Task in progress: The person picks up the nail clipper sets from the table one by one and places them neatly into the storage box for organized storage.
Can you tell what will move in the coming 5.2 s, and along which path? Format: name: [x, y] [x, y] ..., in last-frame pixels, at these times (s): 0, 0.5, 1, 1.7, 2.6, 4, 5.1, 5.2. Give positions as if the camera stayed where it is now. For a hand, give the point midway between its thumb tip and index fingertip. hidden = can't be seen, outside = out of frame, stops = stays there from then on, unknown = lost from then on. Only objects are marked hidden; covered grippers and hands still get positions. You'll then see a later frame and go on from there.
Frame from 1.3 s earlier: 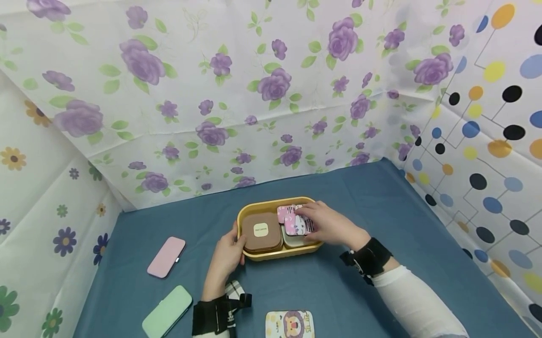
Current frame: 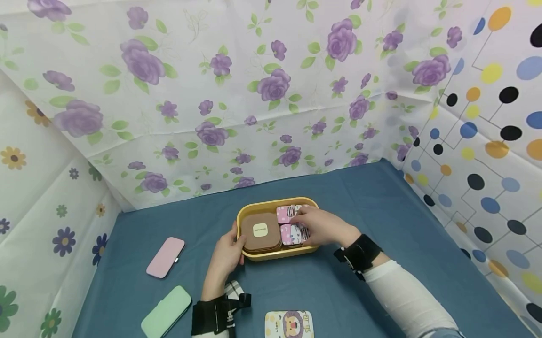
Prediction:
white cartoon girl nail clipper case: [289, 326] [289, 326] [289, 326] [289, 326] [289, 326] [284, 323] [274, 313] [274, 311]
right hand: [291, 232] [291, 231] [291, 233] [290, 229] [289, 237] [270, 322] [268, 311] [269, 310]

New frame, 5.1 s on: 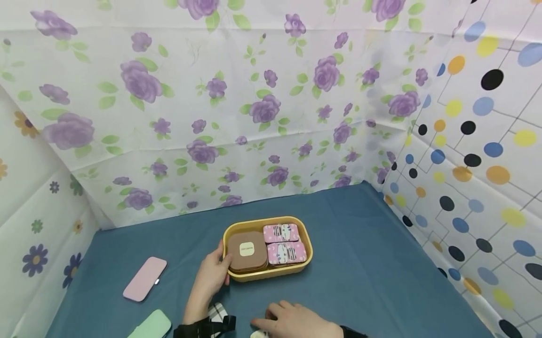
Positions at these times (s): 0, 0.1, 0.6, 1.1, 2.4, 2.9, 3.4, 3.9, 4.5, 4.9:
white cartoon girl nail clipper case: [260, 335] [260, 334] [259, 332] hidden [274, 334] [277, 332] [283, 318] [288, 308] [289, 297] [289, 293]
right hand: [255, 333] [255, 331] [253, 331] [254, 332] [266, 328] [269, 327] [276, 319] [279, 309] [281, 298] [280, 294]

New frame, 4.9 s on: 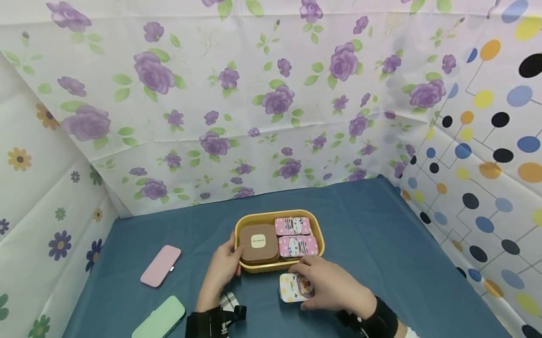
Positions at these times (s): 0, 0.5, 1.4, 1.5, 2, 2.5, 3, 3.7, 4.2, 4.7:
white cartoon girl nail clipper case: [299, 286] [300, 287] [299, 288] [299, 289] [299, 291] [303, 269] [300, 248] [297, 224] [289, 225] [289, 225]
right hand: [290, 287] [291, 288] [290, 288] [290, 289] [290, 291] [294, 270] [292, 248] [289, 225] [283, 225] [283, 225]

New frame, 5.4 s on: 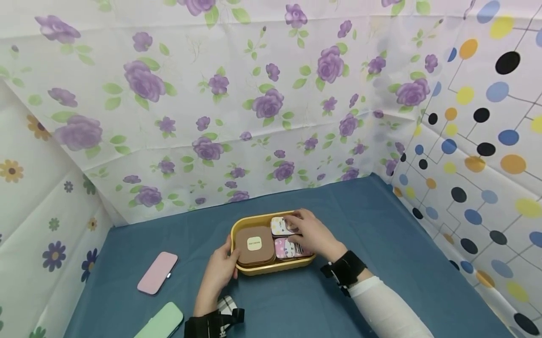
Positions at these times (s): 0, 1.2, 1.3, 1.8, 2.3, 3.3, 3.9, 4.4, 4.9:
black and white plaid nail clipper case: [226, 305] [226, 305] [226, 305] [226, 305] [226, 305] [225, 319] stops
left hand: [232, 238] [233, 238] [233, 237] [228, 243] [220, 281] [227, 315] stops
right hand: [283, 225] [308, 242] stops

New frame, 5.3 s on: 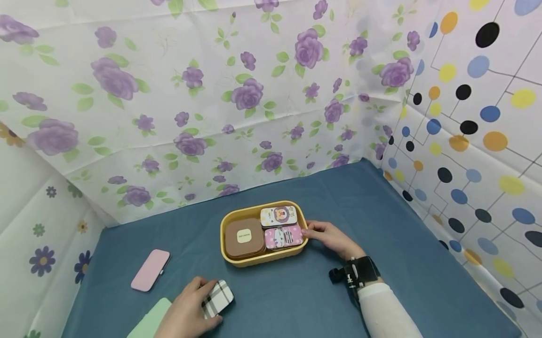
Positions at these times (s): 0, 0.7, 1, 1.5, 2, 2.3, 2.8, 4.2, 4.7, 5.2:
black and white plaid nail clipper case: [213, 301] [231, 292] [239, 277] [257, 257] [263, 245] [268, 242] [274, 235] [288, 234] stops
left hand: [220, 297] [239, 285] [246, 271] [262, 252] [267, 242] [270, 239] [276, 232] [288, 232] stops

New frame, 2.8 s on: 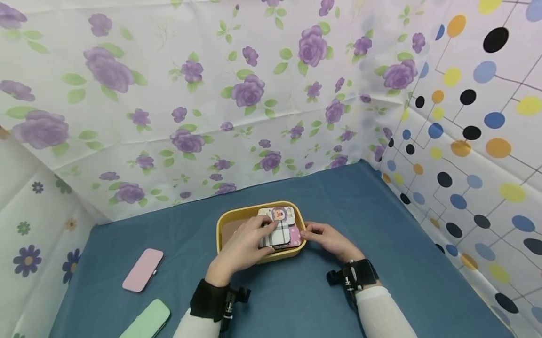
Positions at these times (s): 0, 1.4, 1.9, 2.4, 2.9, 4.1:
black and white plaid nail clipper case: [272, 236] [285, 235] stops
left hand: [274, 233] [286, 234] [287, 234] [287, 234] [287, 234] [205, 280]

